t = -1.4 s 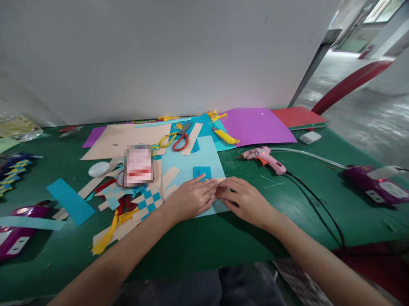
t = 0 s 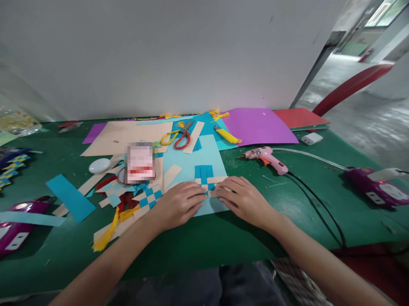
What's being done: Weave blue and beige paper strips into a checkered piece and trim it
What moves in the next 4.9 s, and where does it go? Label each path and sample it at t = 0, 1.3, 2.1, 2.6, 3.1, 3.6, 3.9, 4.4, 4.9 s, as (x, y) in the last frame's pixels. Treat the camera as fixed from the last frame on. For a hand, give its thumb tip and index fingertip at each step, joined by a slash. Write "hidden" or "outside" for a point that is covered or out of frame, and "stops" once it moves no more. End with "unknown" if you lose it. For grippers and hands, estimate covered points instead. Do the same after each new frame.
left hand: (202, 204)/(210, 199) (205, 197)/(210, 189) (194, 201)/(204, 197) (188, 202)/(202, 199) (192, 204)/(204, 200) (189, 203)/(202, 198) (189, 203)/(202, 198) (191, 200)/(205, 185) (203, 203)/(205, 182)
right hand: (224, 199)/(213, 195) (224, 197)/(217, 194) (215, 207)/(207, 200) (213, 208)/(206, 202) (214, 206)/(206, 200) (207, 185)/(201, 176) (217, 177)/(208, 171) (217, 180)/(206, 173) (218, 182)/(210, 173)

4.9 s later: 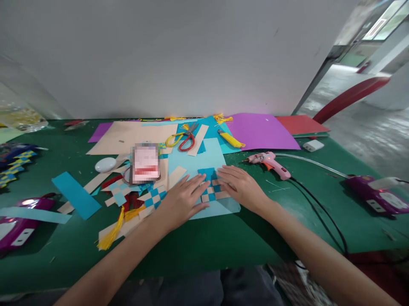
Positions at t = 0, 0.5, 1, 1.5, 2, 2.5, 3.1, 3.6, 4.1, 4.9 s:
left hand: (209, 204)/(211, 183) (214, 201)/(212, 184) (211, 199)/(205, 184) (211, 200)/(206, 186) (211, 200)/(212, 190) (211, 200)/(214, 191) (210, 200)/(208, 183) (209, 201)/(208, 184) (213, 206)/(219, 190) (216, 194)/(222, 185)
right hand: (223, 184)/(215, 175) (224, 196)/(217, 184) (224, 195)/(217, 186) (223, 198)/(217, 186) (223, 198)/(218, 186) (223, 198)/(217, 191) (220, 197)/(216, 182) (223, 197)/(217, 181) (231, 199)/(223, 192) (237, 205)/(228, 198)

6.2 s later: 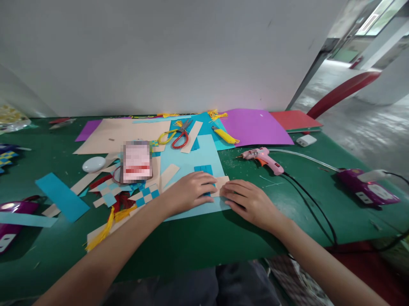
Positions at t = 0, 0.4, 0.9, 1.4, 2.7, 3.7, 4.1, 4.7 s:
left hand: (215, 200)/(216, 195) (212, 198)/(219, 183) (211, 198)/(215, 179) (196, 188)/(203, 179) (204, 200)/(204, 187) (204, 199)/(204, 185) (203, 198)/(204, 186) (194, 189)/(203, 184)
right hand: (229, 202)/(221, 196) (229, 202)/(221, 196) (229, 202)/(222, 193) (230, 201)/(221, 193) (227, 199)/(217, 185) (224, 197)/(216, 187) (225, 198)/(217, 189) (225, 200)/(216, 193)

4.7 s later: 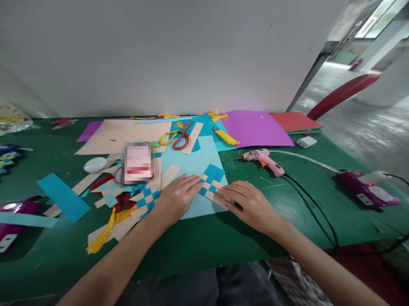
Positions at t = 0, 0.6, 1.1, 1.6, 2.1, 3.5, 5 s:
left hand: (195, 190)/(205, 185) (208, 202)/(204, 180) (205, 197)/(204, 184) (201, 199)/(204, 185) (201, 198)/(204, 185) (206, 202)/(207, 186) (203, 198)/(208, 186)
right hand: (226, 201)/(217, 194) (229, 201)/(218, 194) (231, 197)/(222, 191) (215, 196)/(206, 188) (214, 196)/(207, 190) (223, 197)/(217, 193) (226, 188)/(213, 179)

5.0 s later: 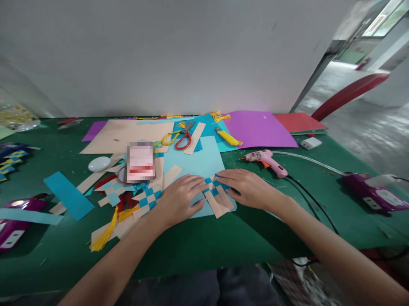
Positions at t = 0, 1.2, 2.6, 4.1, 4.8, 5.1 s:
right hand: (228, 189)/(215, 180) (219, 205)/(219, 189) (218, 201)/(215, 190) (220, 203)/(211, 196) (220, 210)/(211, 198) (223, 207)/(212, 194)

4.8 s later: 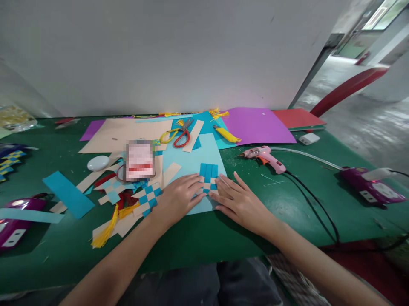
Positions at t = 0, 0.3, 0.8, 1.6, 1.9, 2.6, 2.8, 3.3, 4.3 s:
left hand: (205, 193)/(206, 184) (204, 195)/(208, 185) (203, 192)/(208, 187) (206, 194)/(210, 181) (206, 191)/(207, 183) (204, 190)/(207, 183) (204, 190)/(208, 182) (208, 188)/(208, 176) (213, 191)/(213, 178)
right hand: (219, 206)/(210, 194) (221, 203)/(211, 190) (224, 200)/(215, 195) (221, 201)/(214, 196) (220, 201)/(212, 194) (219, 203)/(210, 194) (219, 203)/(209, 195) (222, 199)/(211, 191) (225, 193)/(218, 185)

